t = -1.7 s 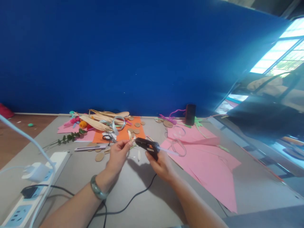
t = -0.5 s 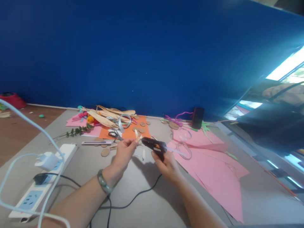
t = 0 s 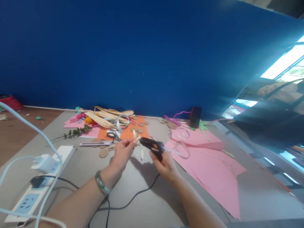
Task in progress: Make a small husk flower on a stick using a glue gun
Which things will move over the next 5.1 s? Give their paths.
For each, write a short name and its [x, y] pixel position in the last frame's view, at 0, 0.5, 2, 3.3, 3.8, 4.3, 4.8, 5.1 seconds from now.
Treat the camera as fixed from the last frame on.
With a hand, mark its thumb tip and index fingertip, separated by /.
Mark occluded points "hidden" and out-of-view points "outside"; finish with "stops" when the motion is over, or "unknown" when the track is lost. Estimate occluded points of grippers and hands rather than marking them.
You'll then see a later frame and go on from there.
small husk flower on a stick: [135, 139] [136, 139] [137, 139] [136, 139] [135, 139] [135, 139] [135, 137] [129, 133]
left hand: [138, 140]/[137, 143] [138, 140]/[138, 144] [139, 141]/[139, 142] [139, 140]/[138, 143] [138, 140]/[137, 143] [138, 140]/[137, 143] [137, 139]/[136, 143] [132, 135]/[131, 137]

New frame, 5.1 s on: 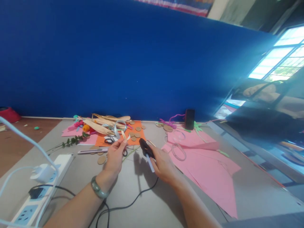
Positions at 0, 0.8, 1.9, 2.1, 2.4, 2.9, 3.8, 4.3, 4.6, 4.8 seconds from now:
black hot glue gun: [146, 149] [148, 165] stops
small husk flower on a stick: [125, 138] [142, 149] [146, 152] stops
left hand: [127, 140]/[127, 142] [143, 152]/[143, 155] [144, 156]/[144, 159] [144, 157]/[144, 160] [145, 157]/[145, 160] [145, 157]/[145, 159] [146, 158]/[145, 160] [147, 158]/[145, 159] [146, 157]/[145, 159] [145, 156]/[145, 158]
right hand: [152, 157]/[147, 146] [148, 153]/[144, 153] [151, 151]/[150, 155] stops

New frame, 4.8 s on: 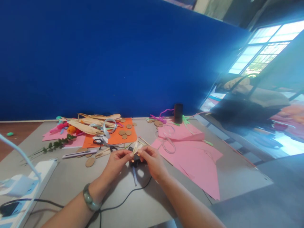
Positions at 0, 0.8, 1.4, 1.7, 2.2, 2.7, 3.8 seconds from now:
small husk flower on a stick: [136, 149] [136, 150] [136, 150] [136, 149] [136, 149] [135, 149] [118, 137]
left hand: [134, 153]/[134, 155] [134, 154]/[135, 157] [135, 154]/[134, 158] [135, 154]/[135, 157] [134, 155]/[134, 156] [134, 154]/[134, 155] [119, 140]/[118, 140]
right hand: [138, 149]/[139, 154] [135, 154]/[134, 156] [135, 153]/[136, 154] [135, 153]/[136, 154] [135, 152]/[137, 154] [135, 153]/[135, 155] [141, 143]/[141, 144]

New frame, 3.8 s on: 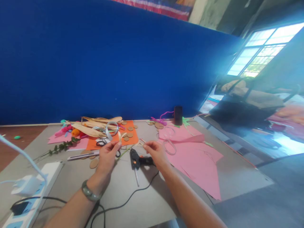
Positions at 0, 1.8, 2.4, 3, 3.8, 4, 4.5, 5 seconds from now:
small husk flower on a stick: [121, 139] [114, 135] [115, 136] [114, 136] [117, 136] [119, 138] stops
left hand: [121, 142]/[121, 142] [115, 139]/[115, 139] [116, 139]/[115, 139] [115, 139]/[115, 139] [118, 140]/[118, 141] [119, 141]/[119, 142] stops
right hand: [143, 144]/[143, 146] [133, 130]/[135, 129] [130, 133]/[131, 131] [130, 135]/[131, 136] [122, 142]/[125, 143] [119, 147]/[122, 146] [120, 148]/[120, 149] [121, 147]/[121, 149]

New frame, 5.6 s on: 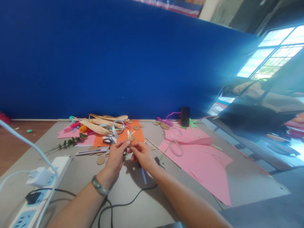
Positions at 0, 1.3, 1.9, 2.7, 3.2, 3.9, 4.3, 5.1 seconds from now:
small husk flower on a stick: [129, 137] [131, 137] [132, 138] [136, 141] stops
pale husk petal: [130, 139] [132, 137] [133, 137] [137, 138] stops
left hand: [130, 141]/[130, 141] [131, 141]/[131, 143] [133, 142]/[133, 142] [137, 145]/[137, 148] [137, 146]/[136, 147] [137, 146]/[137, 148] [137, 146]/[136, 147] [135, 145]/[135, 145]
right hand: [130, 146]/[130, 147] [129, 146]/[130, 148] [134, 143]/[134, 144] [136, 143]/[137, 145] stops

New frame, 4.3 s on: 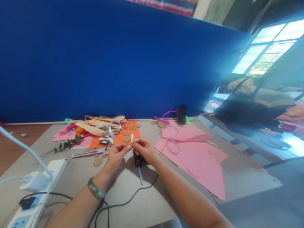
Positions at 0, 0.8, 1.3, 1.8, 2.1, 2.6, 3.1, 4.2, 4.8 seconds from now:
small husk flower on a stick: [132, 140] [131, 140] [124, 136] [122, 137] [123, 137] [125, 137] [127, 139] [126, 137] [128, 138]
pale husk petal: [132, 137] [131, 137] [124, 134] [121, 134] [123, 134] [125, 134] [128, 136] stops
pale husk petal: hidden hidden hidden [145, 140] [145, 139] [141, 141] [136, 142] [134, 140] [132, 141]
left hand: [132, 146]/[132, 147] [131, 145]/[130, 145] [124, 141]/[124, 140] [122, 140]/[121, 139] [123, 141]/[122, 140] [125, 142]/[125, 141] [128, 142]/[128, 144] [125, 142]/[125, 141] [128, 143]/[128, 143]
right hand: [132, 143]/[133, 145] [132, 145]/[132, 144] [139, 136]/[139, 136] [148, 139]/[148, 140] [145, 140]/[146, 141] [142, 137]/[142, 138] [138, 140]/[139, 140] [133, 142]/[134, 144] [131, 142]/[131, 147]

